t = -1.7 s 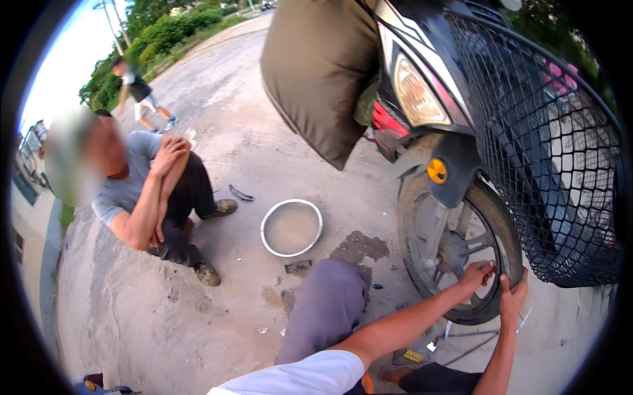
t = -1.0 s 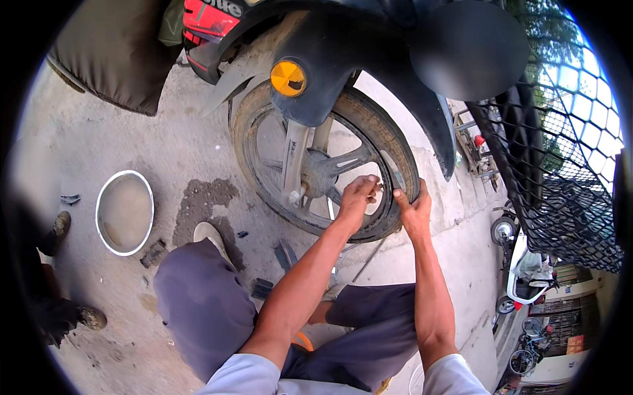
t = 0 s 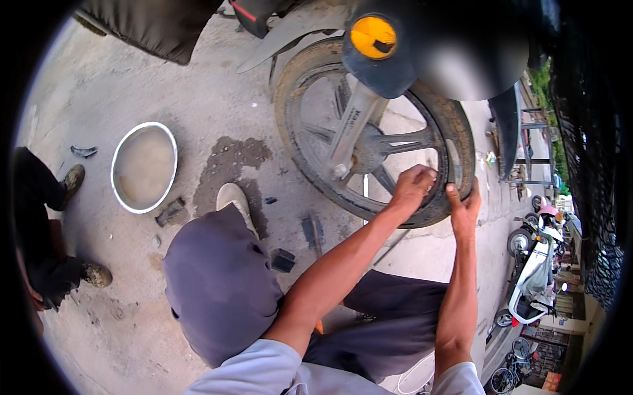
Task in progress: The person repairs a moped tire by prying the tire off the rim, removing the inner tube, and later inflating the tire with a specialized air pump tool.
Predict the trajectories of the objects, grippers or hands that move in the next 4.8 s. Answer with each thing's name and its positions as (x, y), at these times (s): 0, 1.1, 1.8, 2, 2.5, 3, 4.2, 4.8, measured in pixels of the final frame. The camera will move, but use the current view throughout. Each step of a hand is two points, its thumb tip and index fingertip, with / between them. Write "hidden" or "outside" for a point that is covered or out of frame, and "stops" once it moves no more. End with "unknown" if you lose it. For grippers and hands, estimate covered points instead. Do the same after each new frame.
left hand: (433, 177)/(435, 177) (431, 173)/(432, 174) (435, 174)/(436, 172) (434, 173)/(436, 173) (365, 185)/(379, 189) (321, 161)/(345, 170) (318, 164)/(332, 176) (340, 196)/(332, 191)
right hand: (448, 185)/(459, 172) (446, 182)/(458, 167) (451, 182)/(464, 168) (451, 180)/(464, 166) (449, 178)/(462, 167) (456, 174)/(469, 161) (383, 231)/(389, 218) (391, 227)/(392, 222)

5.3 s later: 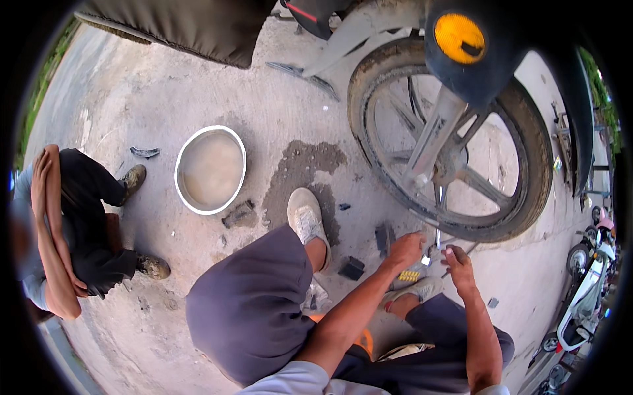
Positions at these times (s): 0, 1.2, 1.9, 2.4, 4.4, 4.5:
left hand: (422, 245)/(421, 239) (295, 386)/(298, 389) outside outside outside outside
right hand: (448, 250)/(447, 247) (491, 373)/(496, 363) (489, 391)/(493, 382) outside (430, 283)/(434, 280) (430, 282)/(434, 280)

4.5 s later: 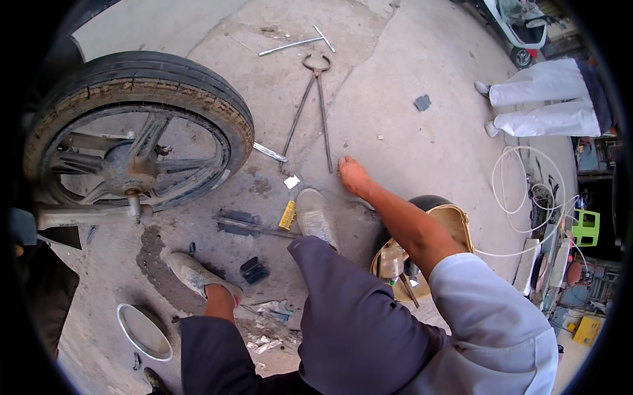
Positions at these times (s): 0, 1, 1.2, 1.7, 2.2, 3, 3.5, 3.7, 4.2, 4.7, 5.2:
small metal valve nut: hidden (340, 175) (287, 199) (224, 213) (190, 180) (198, 180) (224, 198) (217, 200) (189, 181) (191, 179) (192, 177)
left hand: outside (235, 247)/(237, 239) (256, 233)/(251, 224) (220, 220)/(221, 214) (186, 180)/(188, 177) (196, 182)/(193, 174) (225, 203)/(225, 201) (211, 198)/(213, 197) (183, 180)/(185, 180) (185, 178)/(188, 178) (188, 180)/(190, 177)
right hand: (341, 174)/(341, 167) (340, 175)/(342, 176) (291, 205)/(296, 209) (232, 218)/(230, 219) (239, 221)/(232, 214) (238, 213)/(233, 208) (233, 190)/(231, 189) (235, 197)/(233, 195) (285, 228)/(281, 224) unknown

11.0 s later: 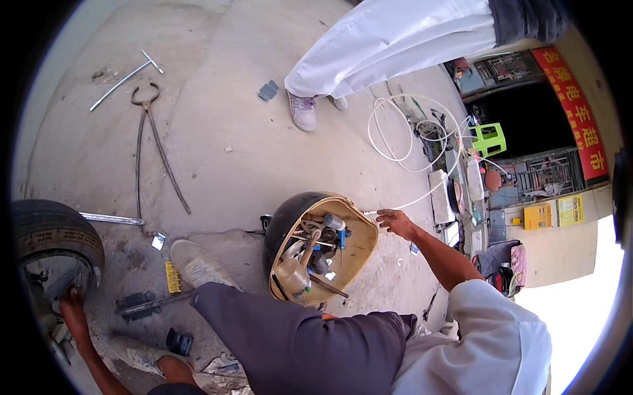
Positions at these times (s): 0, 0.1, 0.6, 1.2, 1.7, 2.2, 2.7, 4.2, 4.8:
red tire inflator gun with gauge and hose: (368, 212) (368, 212) (355, 215) hidden hidden (334, 162) (338, 163) (306, 197) (248, 204)
left hand: (71, 290)/(71, 287) (72, 292)/(71, 288) (64, 290)/(69, 293) (80, 287)/(80, 283) (80, 289)/(82, 289) (84, 282)/(83, 285) (76, 300)/(73, 293) (147, 318)/(144, 309) (157, 326)/(154, 321)
right hand: (383, 224)/(377, 213) (382, 227)/(379, 219) (363, 226)/(363, 217) (363, 213)/(362, 211) (366, 206)/(367, 205) (346, 156)/(346, 154) (358, 159)/(351, 158) (329, 174)/(319, 176) (148, 239)/(151, 220)

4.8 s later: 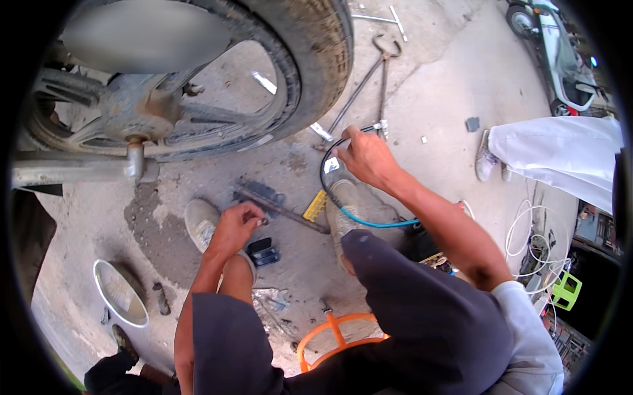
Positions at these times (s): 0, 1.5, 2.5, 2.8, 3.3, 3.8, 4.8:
red tire inflator gun with gauge and hose: (457, 207) (440, 218) (426, 167) stops
left hand: (257, 224)/(260, 218) (261, 207)/(262, 197) (218, 137)/(219, 129) (224, 136)/(223, 131) (217, 132)/(215, 129) (216, 132)/(217, 128) (219, 140)/(223, 132)
right hand: (335, 158)/(346, 146) (327, 172)/(322, 179) (247, 154)/(246, 160) (244, 160)/(242, 164) (238, 159)/(237, 158) (230, 155)/(231, 161) (261, 174)/(261, 174)

